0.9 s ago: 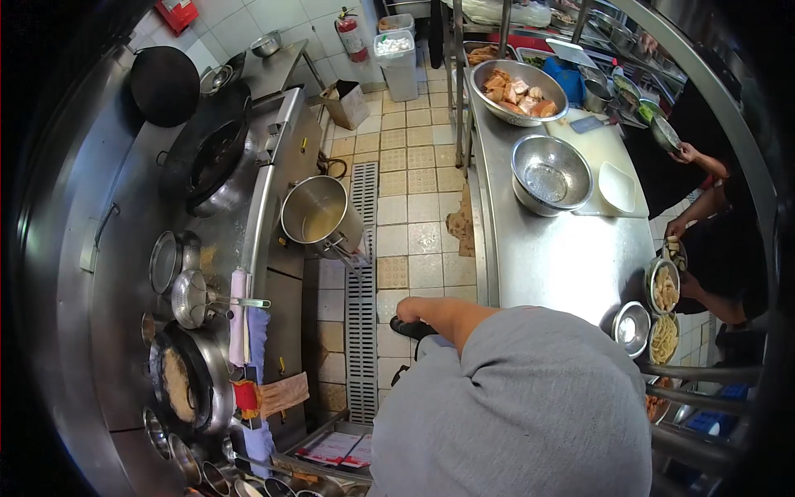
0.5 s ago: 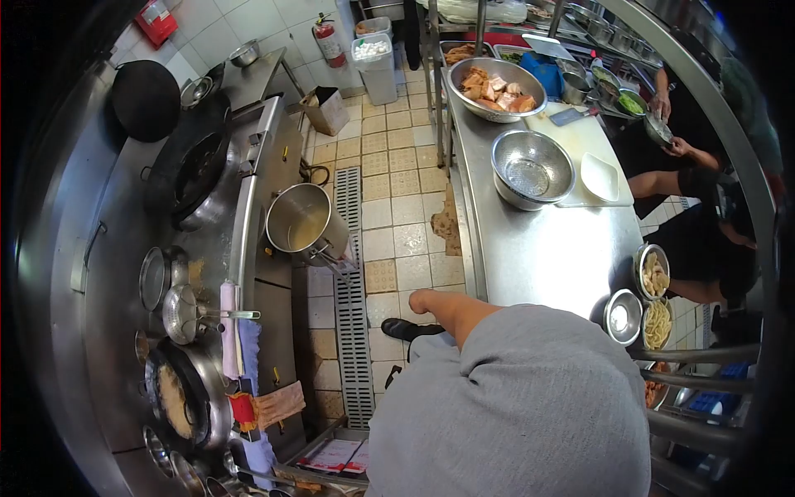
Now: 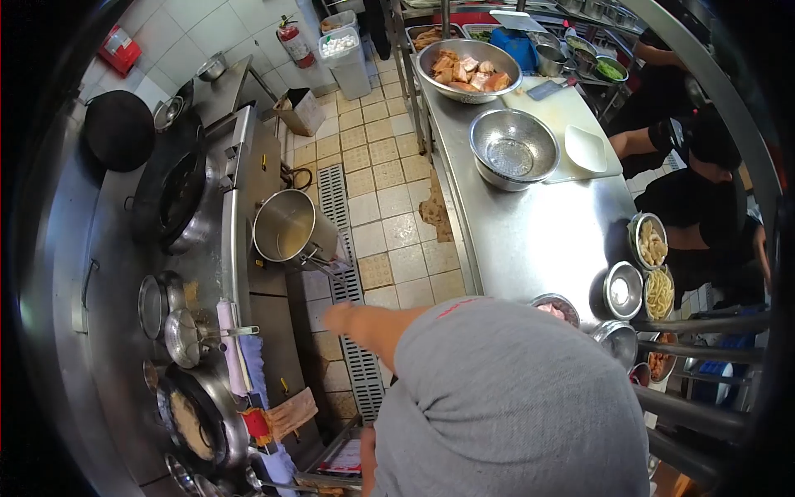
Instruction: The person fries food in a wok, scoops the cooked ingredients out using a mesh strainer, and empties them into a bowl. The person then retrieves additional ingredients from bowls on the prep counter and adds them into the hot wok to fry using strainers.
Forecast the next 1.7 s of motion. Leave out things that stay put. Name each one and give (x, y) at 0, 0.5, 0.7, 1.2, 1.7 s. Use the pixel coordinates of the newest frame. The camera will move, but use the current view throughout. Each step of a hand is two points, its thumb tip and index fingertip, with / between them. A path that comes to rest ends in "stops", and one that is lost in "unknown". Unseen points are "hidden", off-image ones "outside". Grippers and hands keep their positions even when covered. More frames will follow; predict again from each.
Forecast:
left hand: (316, 427)/(322, 426) (289, 459)/(288, 452) (312, 428)/(313, 425) (262, 450)/(273, 452) (350, 437)/(349, 435)
right hand: (341, 333)/(338, 328) (313, 350)/(313, 348) (357, 312)/(358, 311) (459, 385)/(458, 384) (346, 294)/(348, 292)

